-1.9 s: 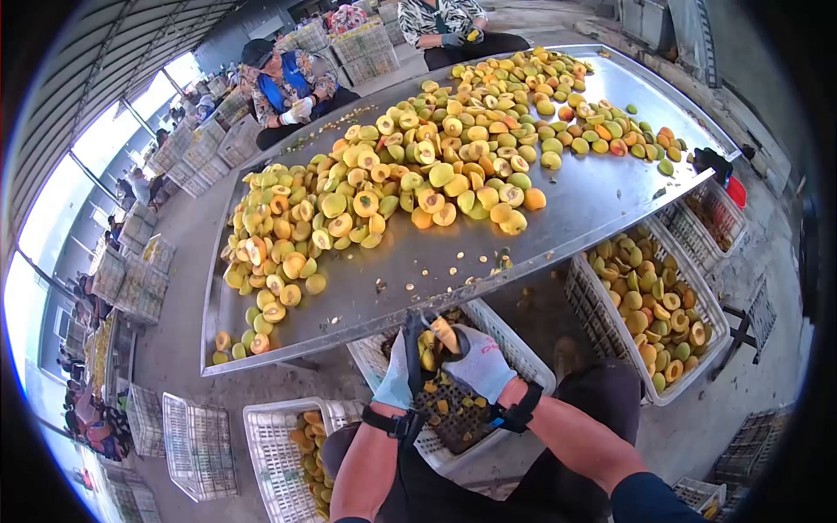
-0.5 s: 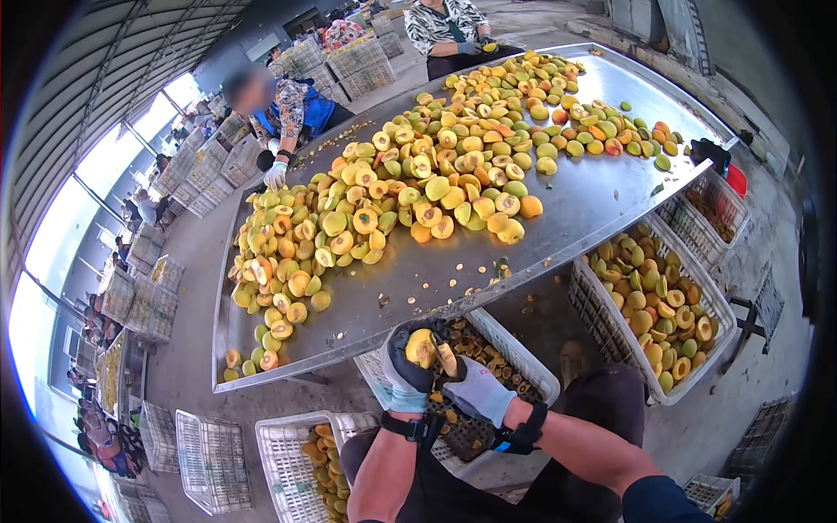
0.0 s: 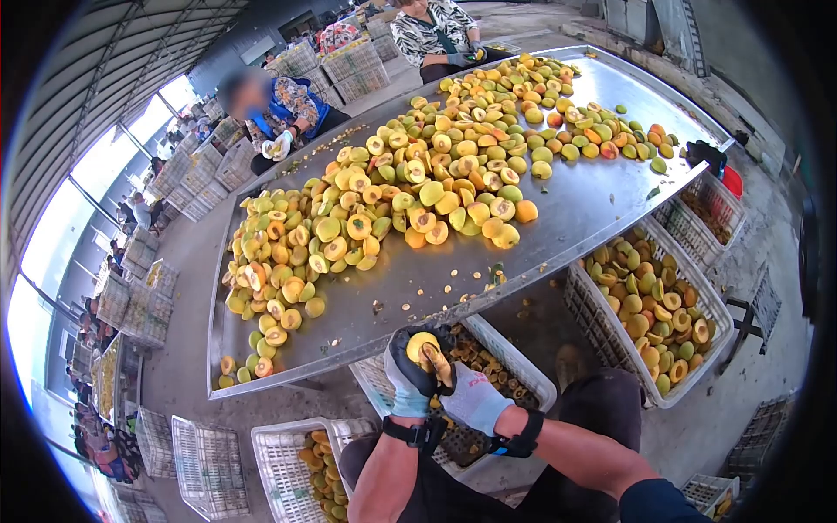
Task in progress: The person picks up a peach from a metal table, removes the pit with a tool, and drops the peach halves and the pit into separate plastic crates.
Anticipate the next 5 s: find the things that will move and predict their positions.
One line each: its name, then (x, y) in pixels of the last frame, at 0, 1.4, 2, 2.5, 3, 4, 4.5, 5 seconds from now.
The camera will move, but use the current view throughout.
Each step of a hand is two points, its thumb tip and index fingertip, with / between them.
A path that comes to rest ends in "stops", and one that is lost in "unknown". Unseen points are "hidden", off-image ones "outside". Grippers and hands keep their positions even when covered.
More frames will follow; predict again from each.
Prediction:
pitting tool with wooden handle: (441, 367) (471, 393) (505, 394) (476, 381) (441, 376) (447, 384) stops
orange-yellow peach half: (493, 229) (493, 229) (476, 216) (408, 341) (416, 365) (431, 377) stops
left hand: (429, 341)/(426, 334) (359, 350)/(345, 338) (493, 225)/(483, 215) (429, 345)/(425, 326) (426, 362)/(431, 349) (446, 387)/(436, 364) (443, 380)/(435, 364) (444, 372)/(440, 362)
right hand: (441, 394)/(451, 379) (495, 401)/(491, 398) (525, 397)/(523, 398) (501, 401)/(500, 395) (447, 400)/(455, 384) (470, 403)/(466, 386) (468, 398)/(465, 384) (458, 407)/(454, 389)

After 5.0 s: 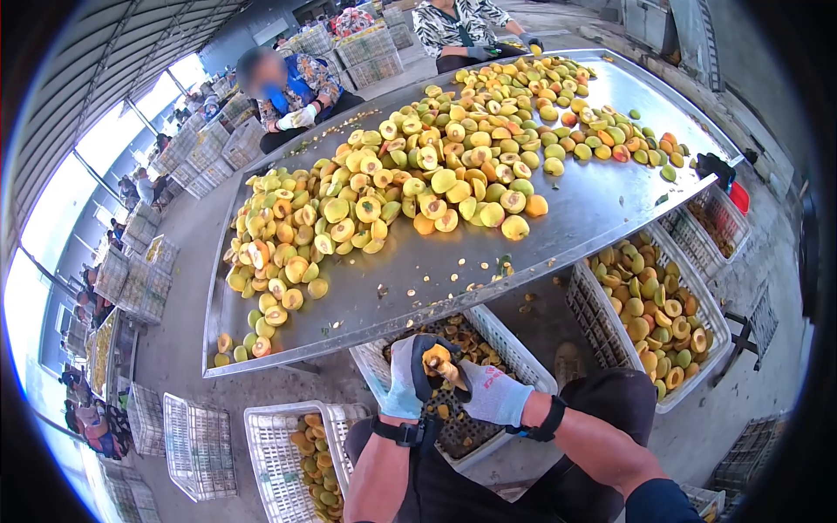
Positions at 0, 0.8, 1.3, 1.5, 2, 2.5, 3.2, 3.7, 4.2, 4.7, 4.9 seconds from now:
pitting tool with wooden handle: (449, 371) (449, 367) (452, 368) (453, 370) (457, 366) (450, 368) (456, 375) (452, 390) (510, 365) (499, 343) (466, 348)
orange-yellow peach half: (435, 360) (431, 359) (437, 358) (439, 360) (446, 355) (442, 350) (407, 354) hidden hidden hidden hidden
orange peach half: (425, 224) (425, 224) (425, 224) (425, 224) (425, 224) (425, 224) (425, 224) (425, 224) (443, 222) (439, 252) (431, 324)
left hand: (449, 360)/(446, 349) (442, 358)/(444, 350) (450, 358)/(450, 348) (451, 359)/(453, 353) (452, 350)/(454, 343) (450, 342)/(456, 339) (411, 344)/(406, 331) (289, 391)/(277, 389) (438, 203)/(418, 197) (442, 248)/(442, 234) (425, 326)/(434, 302)
right hand: (461, 396)/(457, 378) (460, 392)/(454, 370) (466, 390)/(458, 372) (470, 391)/(465, 374) (471, 388)/(470, 376) (460, 391)/(462, 380) (467, 397)/(471, 380) (482, 401)/(477, 394) (528, 374)/(528, 372) (514, 360)/(518, 352) (475, 370)/(484, 358)

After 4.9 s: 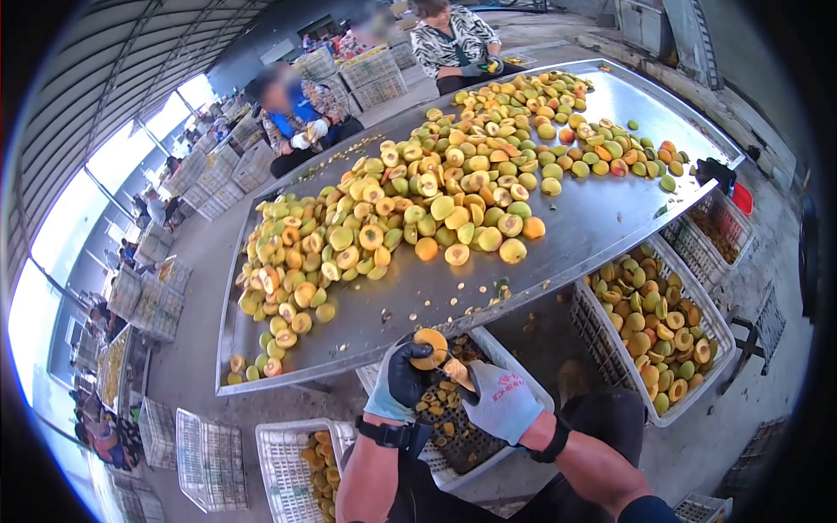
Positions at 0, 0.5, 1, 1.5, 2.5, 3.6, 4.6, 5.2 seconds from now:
pitting tool with wooden handle: (456, 371) (444, 374) (443, 373) (442, 384) (441, 381) (437, 389) (444, 385) (444, 382)
orange peach half: (428, 348) (427, 359) (424, 361) (428, 370) (431, 369) (429, 370) (436, 370) (433, 363)
left hand: (420, 351)/(429, 328) (426, 366)/(430, 345) (430, 358)/(435, 346) (433, 365)/(433, 356) (439, 368)/(427, 363) (431, 362)/(431, 353) (444, 366)/(439, 355) (418, 345)/(430, 334)
right hand: (465, 391)/(473, 380) (449, 399)/(456, 381) (448, 400)/(457, 377) (453, 404)/(455, 388) (453, 403)/(454, 390) (432, 413)/(434, 397) (440, 406)/(445, 391) (441, 410)/(438, 401)

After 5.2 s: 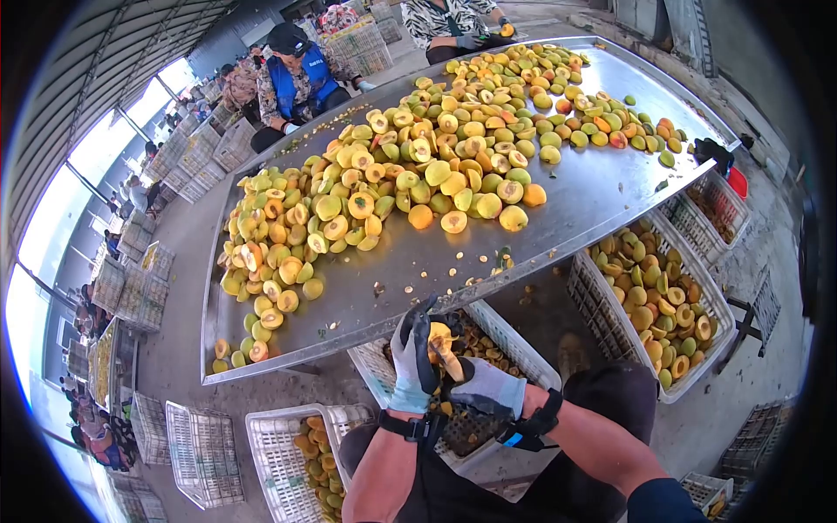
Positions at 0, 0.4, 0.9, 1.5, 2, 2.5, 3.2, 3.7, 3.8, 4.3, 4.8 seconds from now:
pitting tool with wooden handle: (450, 361) (448, 367) (451, 362) (439, 384) (442, 361) (443, 369) (456, 375) (463, 382) (465, 378) (460, 395) (498, 376)
orange peach half: (438, 340) (439, 350) (445, 335) (421, 340) (419, 348) (432, 341) (414, 345) (433, 390) hidden hidden hidden
left hand: (421, 319)/(433, 307) (444, 349)/(442, 336) (436, 318)/(446, 311) (420, 322)/(428, 320) (411, 331)/(421, 314) (415, 326)/(424, 303) (420, 328)/(415, 313) (447, 376)/(440, 370) (438, 377)/(426, 372) (282, 406)/(269, 401) (460, 219)/(442, 223)
right hand: (448, 392)/(444, 381) (448, 394)/(450, 377) (446, 391)/(451, 388) (451, 402)/(451, 388) (440, 388)/(441, 371) (437, 399)/(440, 401) (469, 402)/(472, 385) (482, 401)/(483, 389) (486, 400)/(487, 388) (488, 406)/(483, 398) (521, 385)/(516, 380)

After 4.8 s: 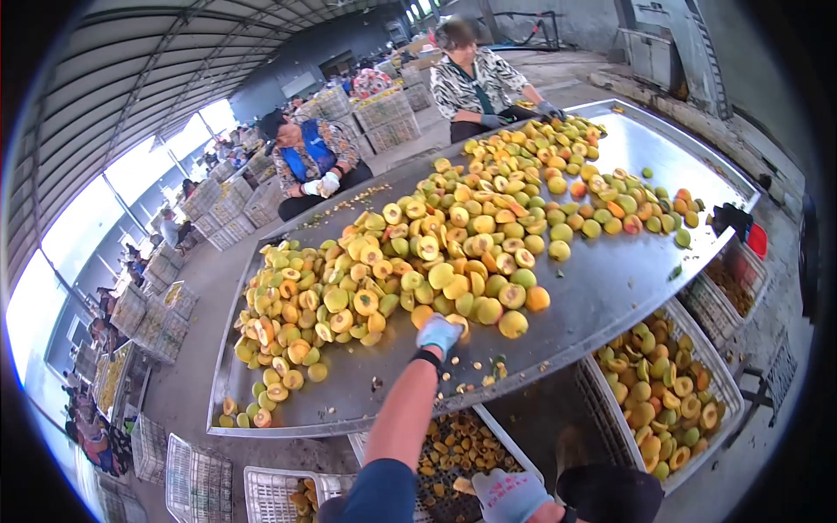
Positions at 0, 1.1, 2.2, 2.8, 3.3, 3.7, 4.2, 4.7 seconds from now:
pitting tool with wooden handle: (464, 485) (415, 466) (423, 465) (419, 460) (420, 467) (422, 469) (429, 474) (423, 470)
yellow-orange peach half: (456, 326) (401, 453) (408, 447) (407, 441) (404, 459) (411, 460) (417, 462) (387, 435)
left hand: (460, 323)/(443, 325) (420, 469)/(410, 440) (404, 439)/(422, 432) (403, 440)/(411, 426) (416, 462)/(416, 443) (422, 459)/(426, 445) (428, 466)/(430, 447) (375, 416)/(388, 422)
right hand: (484, 495)/(482, 490) (417, 487)/(426, 473) (412, 493)/(418, 481) (412, 489)/(415, 474) (419, 490)/(424, 472) (432, 491)/(436, 476) (437, 491)/(443, 479) (440, 493)/(444, 481)

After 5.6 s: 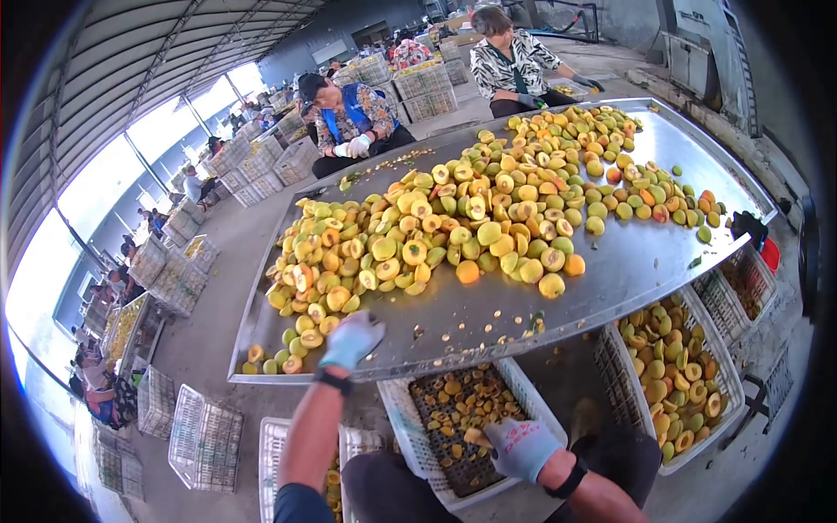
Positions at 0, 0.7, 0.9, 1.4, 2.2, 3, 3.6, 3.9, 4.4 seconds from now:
pitting tool with wooden handle: (476, 437) (493, 400) (480, 414) (505, 396) (543, 374) (454, 402) (468, 387) (475, 381) (474, 383)
orange peach half: hidden (418, 312) (426, 346) (454, 395) hidden hidden hidden hidden hidden
yellow-green peach half: (356, 320) (356, 320) (356, 320) (356, 320) (355, 315) (415, 374) (453, 373) (455, 364) (459, 360)
left hand: (381, 323)/(366, 323) (416, 313)/(423, 310) (419, 344)/(436, 335) (453, 404)/(460, 384) (361, 313)/(343, 316) (410, 362)/(425, 352) (464, 374)/(465, 363) (451, 370)/(461, 351) (454, 369)/(461, 350)
right hand: (495, 447)/(496, 441) (506, 420)/(511, 410) (493, 432)/(498, 418) (512, 418)/(518, 401) (549, 390)/(556, 378) (461, 421)/(469, 411) (468, 411)/(478, 395) (472, 406)/(482, 391) (463, 407)/(474, 395)

